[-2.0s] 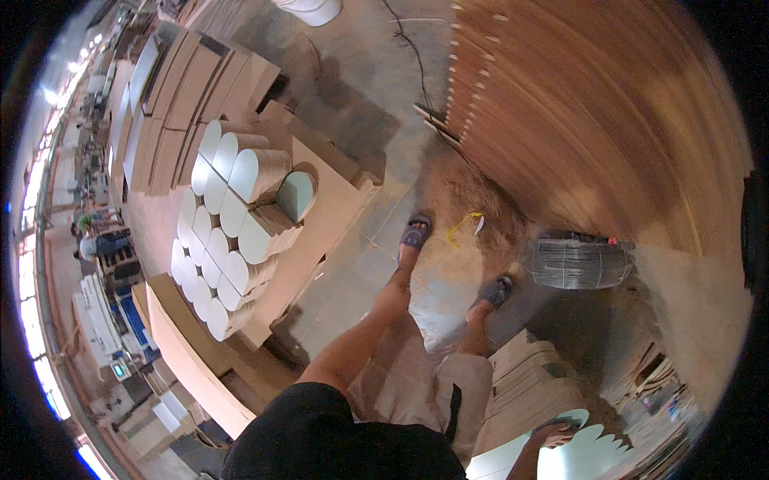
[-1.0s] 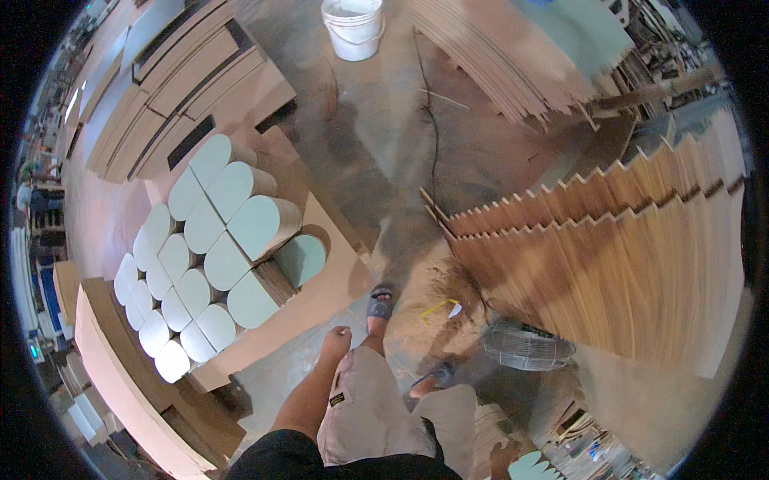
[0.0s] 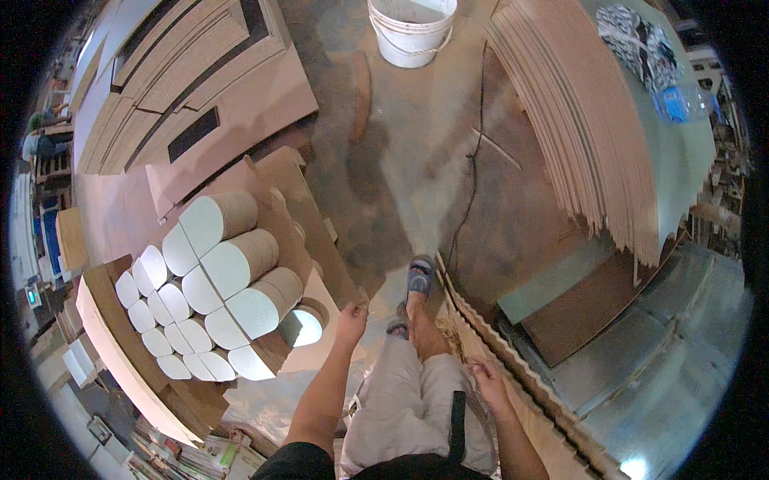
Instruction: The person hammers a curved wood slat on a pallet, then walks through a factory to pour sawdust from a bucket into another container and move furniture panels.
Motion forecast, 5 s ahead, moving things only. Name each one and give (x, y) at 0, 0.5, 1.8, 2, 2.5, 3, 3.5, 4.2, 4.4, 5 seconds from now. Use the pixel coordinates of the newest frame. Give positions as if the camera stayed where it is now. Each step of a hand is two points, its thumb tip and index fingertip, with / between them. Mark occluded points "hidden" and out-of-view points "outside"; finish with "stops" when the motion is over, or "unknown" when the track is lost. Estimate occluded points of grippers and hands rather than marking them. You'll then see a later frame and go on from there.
white plastic bucket with sawdust: (411, 29) (411, 29) (422, 18) (421, 24) (430, 96) (438, 230) (445, 329) (424, 400) (430, 397) (445, 333)
curved wood slat: (363, 96) (363, 96) (334, 91) (324, 94) (302, 90) (363, 59) (446, 90) (492, 150) (481, 132) (448, 107)
left hand: (365, 308)/(363, 303) (351, 173)/(344, 171) (317, 112)/(328, 116) (304, 113)/(316, 118) (282, 95)/(282, 101) (358, 45)/(341, 54) (449, 87)/(436, 70) (499, 144)/(487, 133) (492, 136)/(479, 125) (452, 110)/(440, 98)
right hand: (474, 366)/(472, 360) (477, 306)/(477, 307) (421, 40)/(425, 43) (425, 53)/(424, 55) (418, 136)/(415, 140) (391, 239)/(387, 243) (398, 319)/(398, 313) (389, 381)/(387, 370) (392, 378)/(391, 368) (392, 322)/(391, 321)

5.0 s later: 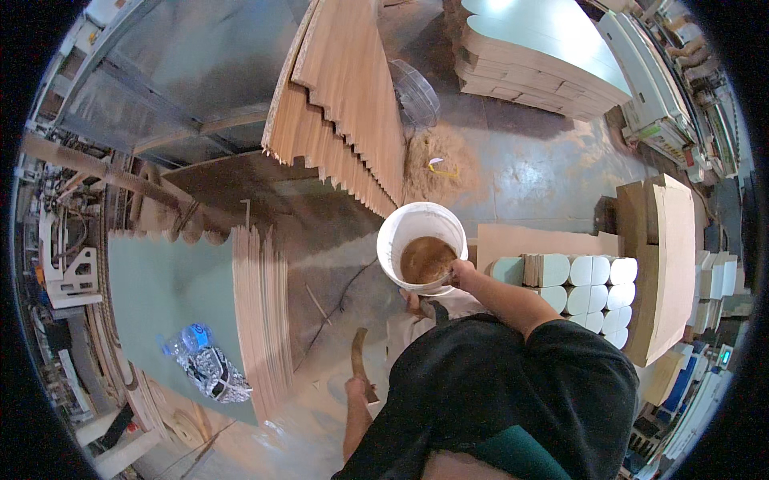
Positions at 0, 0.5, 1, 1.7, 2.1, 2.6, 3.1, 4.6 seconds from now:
white plastic bucket with sawdust: (422, 247) (388, 269) (344, 253) (328, 242) (340, 254) stops
curved wood slat: (357, 362) (373, 369) (343, 364) (323, 347) (315, 338) (325, 322) (427, 262) (525, 144)
left hand: (363, 372)/(366, 378) (378, 379)/(386, 383) (367, 381)/(373, 383) (335, 386)/(352, 368) (320, 376)/(340, 357) (333, 350)/(344, 350) (416, 299)/(411, 284) (500, 128)/(494, 126)
right hand: (450, 266)/(451, 267) (422, 271)/(423, 273) (376, 252)/(378, 255) (362, 251)/(362, 252) (375, 275)/(375, 271) (397, 268)/(395, 264) (459, 214)/(450, 223) (569, 162)/(560, 164)

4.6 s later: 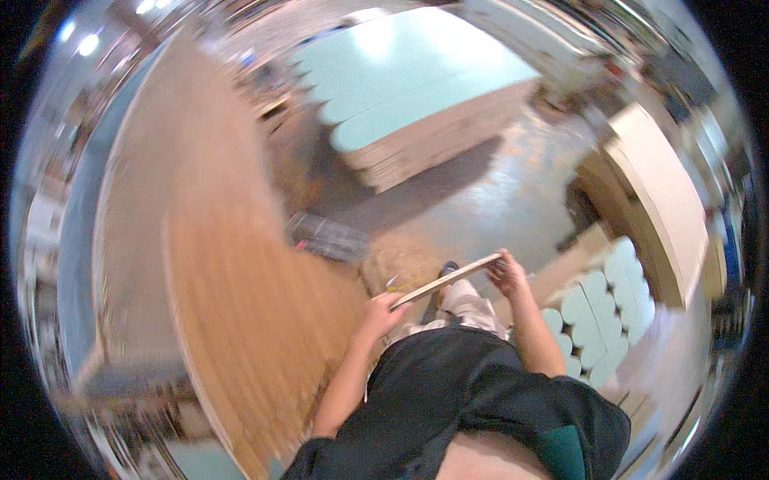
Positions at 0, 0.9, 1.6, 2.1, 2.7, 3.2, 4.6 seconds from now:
curved wood slat: (445, 280) (550, 139) (572, 72) (523, 41) (473, 5) outside outside
left hand: (407, 305)/(402, 298) (527, 130)/(515, 131) (558, 68)/(550, 64) (534, 52)/(525, 55) (486, 15)/(475, 16) (450, 1)/(443, 1) outside
right hand: (501, 250)/(494, 253) (582, 157)/(577, 160) (607, 112)/(605, 113) (567, 48)/(564, 51) (502, 11)/(499, 13) outside outside

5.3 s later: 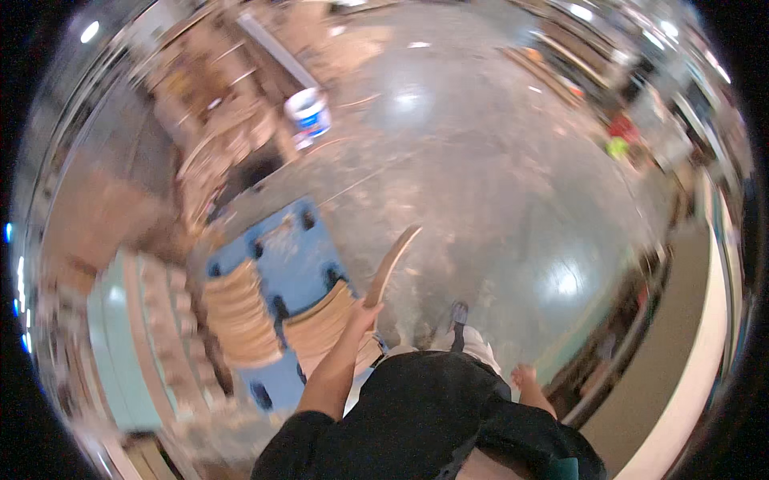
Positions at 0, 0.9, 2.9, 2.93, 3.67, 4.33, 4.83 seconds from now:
curved wood slat: (386, 266) (282, 281) hidden hidden hidden hidden hidden
long straight wooden beam: (537, 77) (537, 77) (537, 77) (537, 77) (537, 77) (517, 94) (514, 79)
left hand: (382, 303)/(377, 302) (313, 236)/(310, 260) (486, 58)/(480, 60) (485, 61)/(480, 63) (508, 43)/(506, 48) (546, 37)/(549, 40) (571, 61)/(574, 65)
right hand: (512, 368)/(509, 369) (464, 152)/(462, 153) (547, 85)/(547, 87) (547, 80)/(546, 82) (522, 68)/(526, 70) (520, 88)/(523, 86) (518, 74)/(519, 73)

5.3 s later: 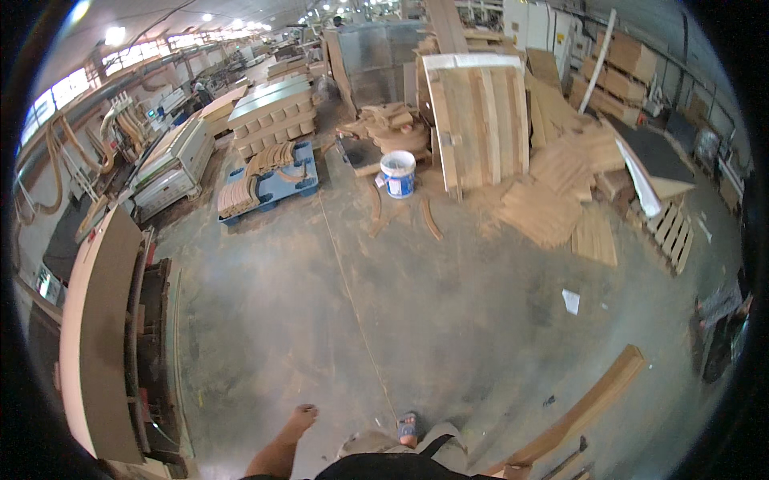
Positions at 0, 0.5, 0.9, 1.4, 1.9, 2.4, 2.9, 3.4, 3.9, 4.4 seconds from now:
long straight wooden beam: (550, 438) (394, 283) (310, 226) (245, 212) (215, 188) (204, 177) (211, 174) (221, 142) (230, 133) (231, 113)
left hand: (313, 411)/(316, 408) (255, 341)/(253, 341) (234, 382)/(232, 384) (167, 261)/(167, 264) (170, 269)/(171, 273) (160, 224)/(161, 228) (166, 205)/(165, 209) (183, 155)/(184, 156) (197, 122)/(199, 122) (203, 120)/(204, 121)
right hand: (508, 457)/(524, 457) (400, 325)/(416, 315) (323, 254)/(333, 246) (252, 227)/(261, 223) (215, 202)/(225, 197) (197, 195)/(205, 191) (204, 184)/(208, 185) (209, 157)/(213, 156) (215, 147)/(219, 146) (218, 122)/(224, 123)

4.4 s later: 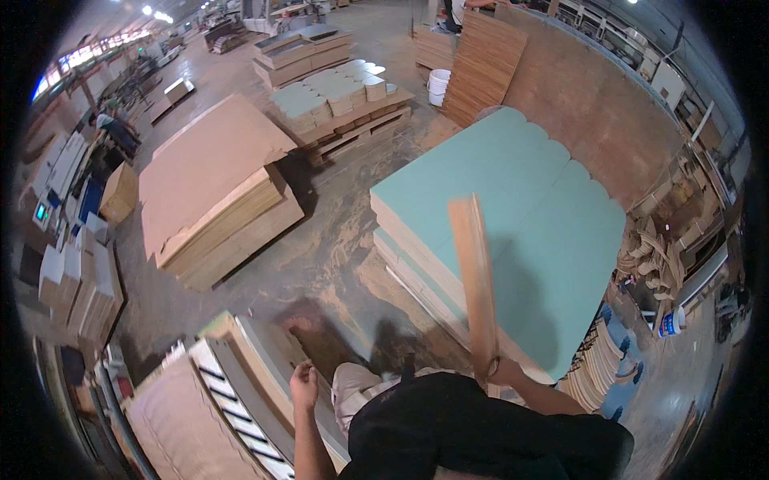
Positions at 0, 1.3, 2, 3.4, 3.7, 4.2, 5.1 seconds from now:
long straight wooden beam: (483, 312) (406, 103) (406, 59) (456, 122) (448, 136) (449, 154) (457, 153)
left hand: (314, 367)/(311, 361) (389, 83)/(403, 74) (397, 54)/(406, 47) (412, 103)/(412, 104) (420, 126)/(423, 124) (428, 148)/(433, 145) (417, 151)/(420, 149)
right hand: (484, 382)/(495, 364) (391, 148)/(412, 156) (415, 70)/(426, 73) (440, 114)/(443, 124) (447, 138)/(452, 141) (447, 153)/(453, 160) (458, 148)/(465, 158)

